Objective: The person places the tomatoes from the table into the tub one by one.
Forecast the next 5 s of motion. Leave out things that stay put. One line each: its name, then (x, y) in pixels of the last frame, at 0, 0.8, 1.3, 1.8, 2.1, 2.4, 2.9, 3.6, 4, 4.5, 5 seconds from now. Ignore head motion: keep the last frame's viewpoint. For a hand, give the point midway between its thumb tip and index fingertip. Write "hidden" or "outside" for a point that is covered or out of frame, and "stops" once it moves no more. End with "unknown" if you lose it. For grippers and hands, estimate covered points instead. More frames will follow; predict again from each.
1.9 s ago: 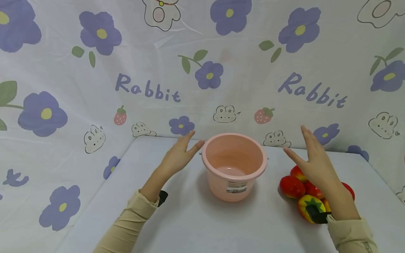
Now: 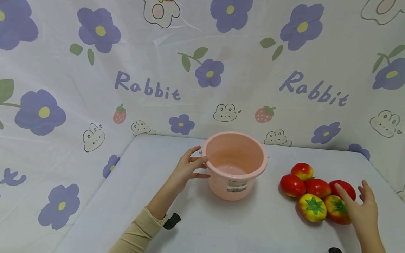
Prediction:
red and yellow tomato: (338, 209) (335, 210) (337, 208) (341, 198) (335, 189) (324, 178) (307, 165) (288, 152) (274, 145) (257, 140) (243, 136)
right hand: (343, 178) (338, 181) (340, 180) (347, 169) (339, 161) (327, 152) (311, 139) (290, 126) (275, 120) (258, 116) (243, 112)

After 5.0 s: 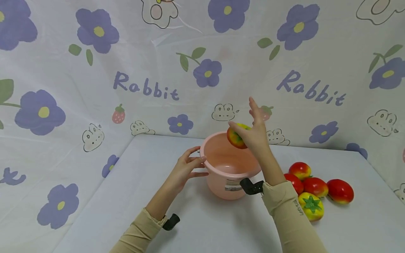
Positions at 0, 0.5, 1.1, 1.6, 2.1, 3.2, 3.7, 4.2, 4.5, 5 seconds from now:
red and yellow tomato: (239, 136) (229, 134) (219, 132) (213, 133) (239, 172) stops
right hand: (240, 112) (230, 109) (221, 108) (214, 109) (218, 111) (243, 117) (255, 120) (273, 125) (283, 128) (299, 136)

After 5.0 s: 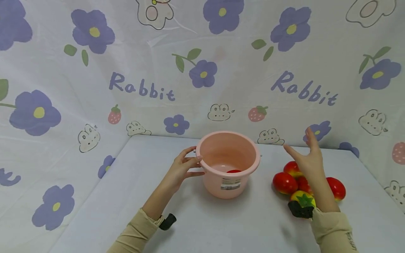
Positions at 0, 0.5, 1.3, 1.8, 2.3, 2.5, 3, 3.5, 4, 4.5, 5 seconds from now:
red and yellow tomato: (336, 188) (336, 188) (336, 188) (336, 188) (332, 188) (332, 188) (331, 187) (330, 179) (324, 167) (308, 152) (291, 138)
right hand: (293, 135) (311, 147) (334, 165) (334, 174) (331, 175) (330, 175) (328, 173) (329, 166) (321, 155) (306, 141) (289, 128)

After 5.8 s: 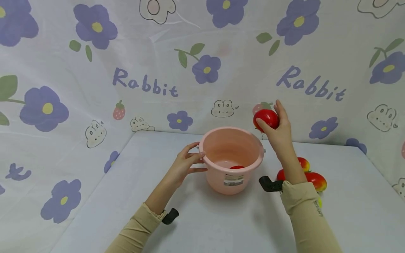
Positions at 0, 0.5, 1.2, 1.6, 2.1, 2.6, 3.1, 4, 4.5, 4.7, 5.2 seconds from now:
red and yellow tomato: (266, 120) (252, 116) (239, 116) (231, 118) (223, 122) (217, 160) stops
right hand: (265, 113) (251, 108) (239, 108) (231, 109) (224, 112) (217, 112) (217, 112) (239, 114) (253, 120) (258, 122) (271, 129)

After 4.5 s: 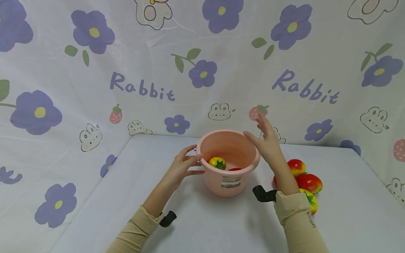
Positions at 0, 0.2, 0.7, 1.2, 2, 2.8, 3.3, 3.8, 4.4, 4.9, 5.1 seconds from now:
red and yellow tomato: (310, 183) (310, 183) (310, 183) (310, 183) (310, 183) (310, 183) (312, 179) (304, 160) (280, 138) (258, 126) (250, 123)
right hand: (251, 123) (255, 125) (268, 131) (288, 141) (312, 166) (308, 171) (311, 167) (302, 149) (280, 129) (259, 118) (252, 116)

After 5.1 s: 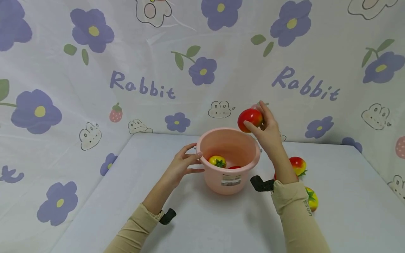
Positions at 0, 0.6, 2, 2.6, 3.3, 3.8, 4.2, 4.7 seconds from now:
red and yellow tomato: (250, 120) (228, 117) (219, 165) hidden hidden hidden hidden hidden
right hand: (252, 114) (230, 111) (214, 112) (223, 116) (240, 122) (254, 128) (267, 135) (287, 148)

